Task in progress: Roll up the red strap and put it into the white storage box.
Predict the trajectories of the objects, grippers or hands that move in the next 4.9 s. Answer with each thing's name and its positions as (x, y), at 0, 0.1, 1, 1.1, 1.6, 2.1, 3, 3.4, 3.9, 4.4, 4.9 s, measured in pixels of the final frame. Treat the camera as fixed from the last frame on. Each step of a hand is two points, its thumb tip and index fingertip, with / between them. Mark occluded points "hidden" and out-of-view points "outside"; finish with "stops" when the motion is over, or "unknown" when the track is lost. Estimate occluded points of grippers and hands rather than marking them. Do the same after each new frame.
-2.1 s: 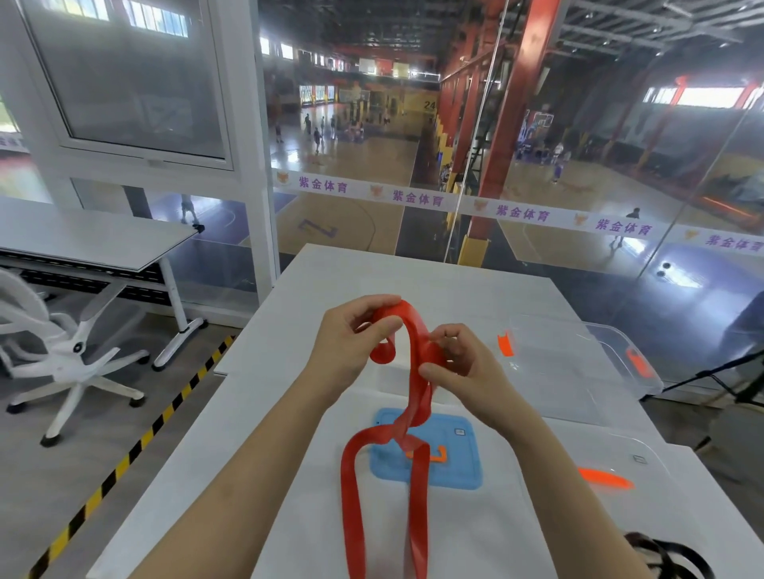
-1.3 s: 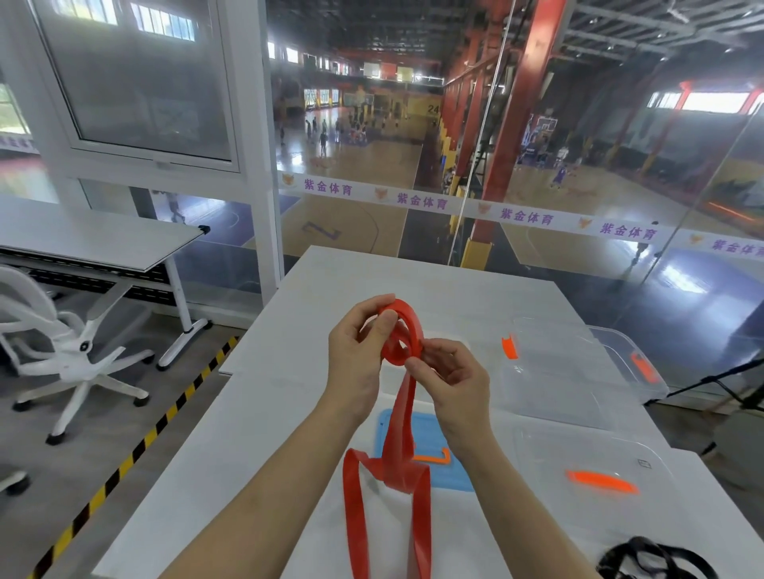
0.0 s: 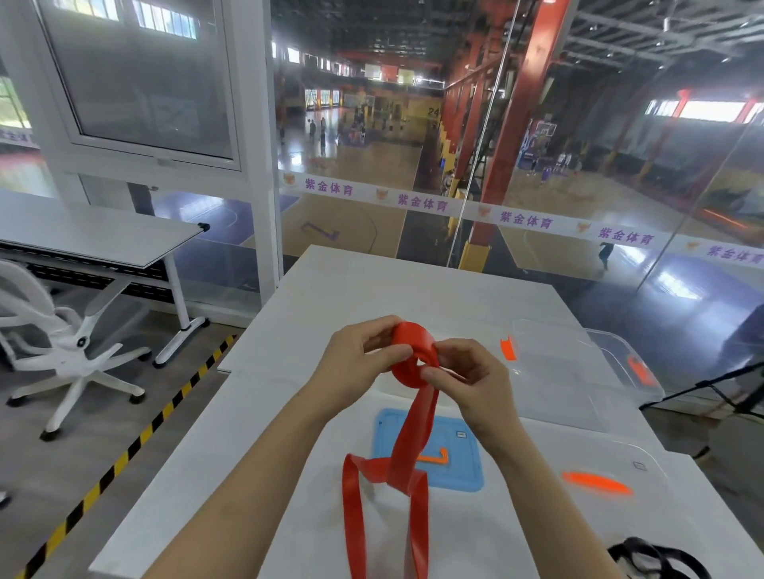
red strap: (415, 370) (416, 370) (424, 364) (420, 371) (435, 359) (446, 336) (473, 292) (459, 327) (481, 335) (485, 341) (474, 352)
left hand: (410, 345)/(413, 326) (410, 350)/(413, 325) (413, 364)/(411, 334) (417, 371)/(415, 326) (418, 336)/(418, 312) (426, 323)/(427, 304) (459, 271)/(460, 254) (474, 325)/(468, 297) (476, 313)/(474, 301) (484, 331)/(486, 311) (469, 352)/(465, 319)
right hand: (424, 373)/(433, 352) (426, 372)/(435, 353) (437, 372)/(443, 349) (434, 376)/(435, 352) (446, 370)/(455, 341) (455, 321)/(463, 297) (494, 292)/(499, 269) (480, 334)/(483, 309) (497, 348)/(505, 328) (500, 340)/(503, 316) (488, 355)/(496, 330)

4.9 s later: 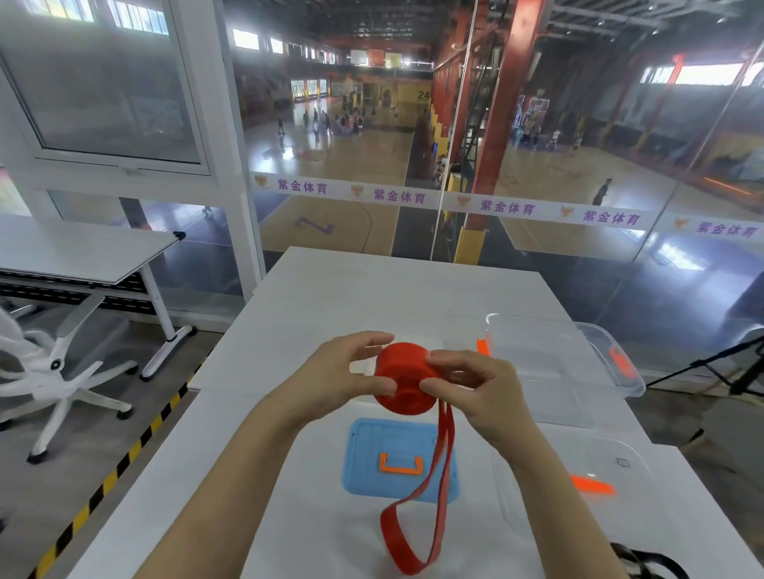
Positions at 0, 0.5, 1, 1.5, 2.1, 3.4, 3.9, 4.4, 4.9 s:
red strap: (407, 381) (414, 359) (415, 373) (413, 391) (421, 398) (432, 394) (432, 397) (431, 412) (426, 410)
left hand: (401, 382)/(400, 342) (399, 353)/(402, 334) (405, 367)/(405, 344) (409, 394)/(412, 349) (409, 397)/(413, 365) (413, 387)/(421, 367) (417, 390)/(421, 366) (421, 411)/(423, 367) (410, 403)/(416, 383)
right hand: (422, 383)/(428, 356) (432, 367)/(440, 336) (421, 382)/(431, 332) (420, 401)/(418, 375) (434, 410)/(434, 381) (447, 397)/(446, 369) (443, 399)/(441, 366) (435, 416)/(435, 393) (438, 413)/(439, 387)

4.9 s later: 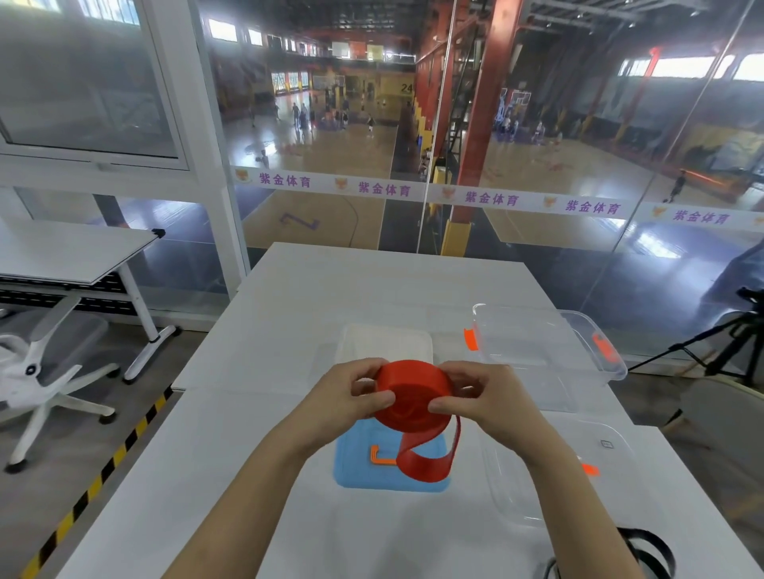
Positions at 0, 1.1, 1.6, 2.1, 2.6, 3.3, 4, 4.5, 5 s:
red strap: (414, 399) (411, 412) (405, 387) (399, 409) (386, 401) (362, 425) (363, 377) (383, 344) (372, 359)
left hand: (397, 392)/(403, 373) (400, 413)/(402, 372) (385, 379)/(392, 359) (390, 396)/(395, 377) (364, 395)/(371, 374) (342, 402)/(349, 389) (349, 352)/(353, 353) (361, 331)/(338, 325) (373, 370)/(338, 338)
right hand: (426, 402)/(426, 376) (420, 418)/(420, 389) (427, 396)/(427, 364) (404, 405)/(406, 368) (411, 396)/(411, 376) (392, 406)/(389, 394) (373, 375)/(381, 355) (391, 336)/(396, 331) (378, 352)/(385, 352)

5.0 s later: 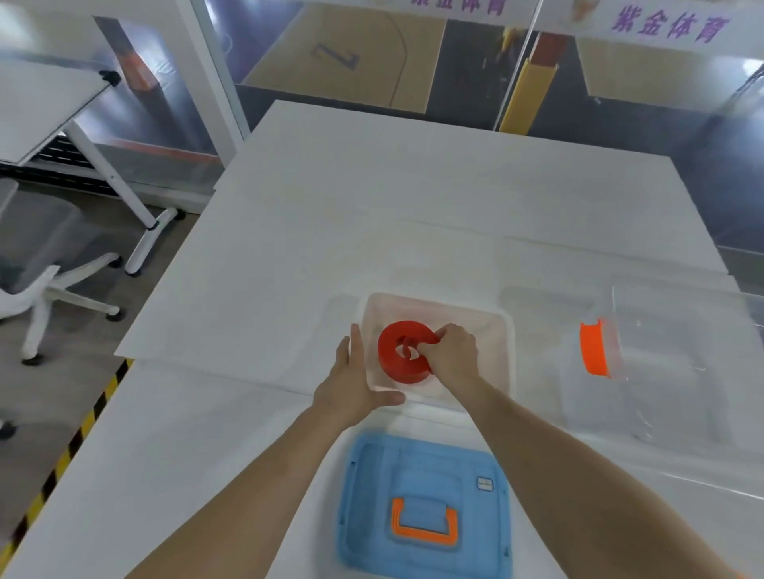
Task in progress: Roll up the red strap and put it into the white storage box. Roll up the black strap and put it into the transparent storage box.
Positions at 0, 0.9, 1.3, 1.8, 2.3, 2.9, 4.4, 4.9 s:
left hand: (406, 399)/(350, 323) (404, 397)/(352, 320) (378, 427)/(353, 371) outside outside outside unknown
right hand: (419, 346)/(430, 346) (405, 346)/(425, 338) (435, 400)/(435, 378) outside outside outside unknown

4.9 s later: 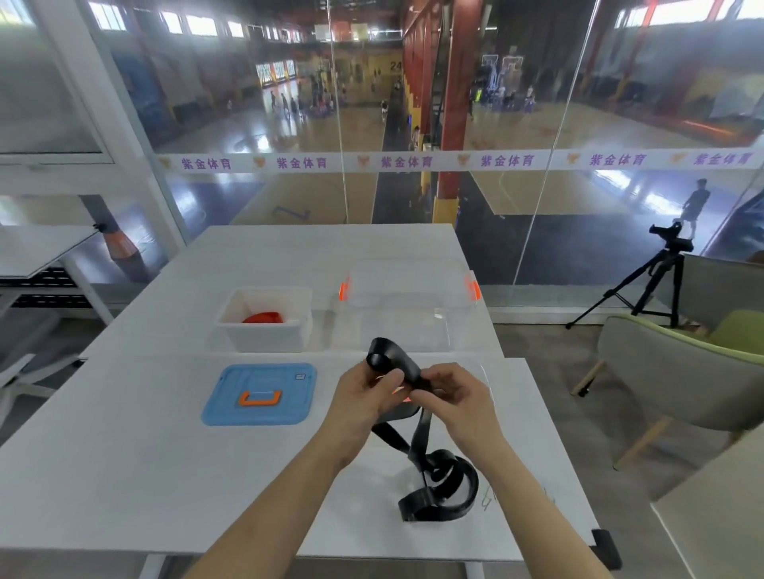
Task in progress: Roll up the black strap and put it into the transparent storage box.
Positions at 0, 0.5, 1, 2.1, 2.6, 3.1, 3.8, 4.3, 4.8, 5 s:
black strap: (420, 436) (433, 434) (433, 438) (445, 438) (455, 430) (451, 423) (450, 402) (431, 343) (431, 338) (424, 341)
left hand: (399, 374)/(403, 361) (398, 378)/(400, 370) (409, 375)/(409, 359) (400, 357)/(403, 335) (416, 368)/(416, 363) (413, 373)/(423, 354) (415, 336)/(425, 326) (408, 319)/(417, 310) (406, 335)/(411, 314) (414, 330)/(420, 317)
right hand: (414, 396)/(421, 382) (414, 380)/(413, 367) (418, 393)/(428, 373) (441, 367)/(446, 352) (429, 363)/(429, 350) (438, 371)/(441, 355) (445, 354)/(450, 336) (435, 338)/(438, 307) (443, 334)/(434, 312) (433, 338)/(425, 319)

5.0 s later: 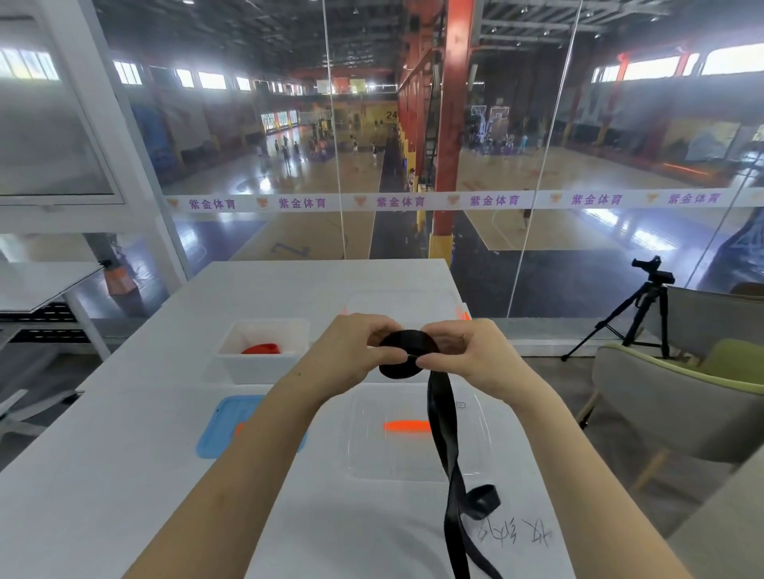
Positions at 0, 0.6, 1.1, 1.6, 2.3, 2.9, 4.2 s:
black strap: (409, 357) (418, 344) (418, 334) (407, 352) (414, 368) (418, 356) (418, 361)
left hand: (403, 351)/(408, 339) (404, 333)/(403, 310) (397, 318)/(406, 311) (400, 345)/(405, 333) (413, 365)/(424, 352) (397, 344)/(404, 332) (403, 349)/(412, 340)
right hand: (420, 358)/(412, 341) (433, 345)/(425, 330) (432, 351)/(428, 328) (424, 356)/(417, 337) (429, 371)/(421, 354) (437, 366)/(433, 340) (443, 367)/(439, 347)

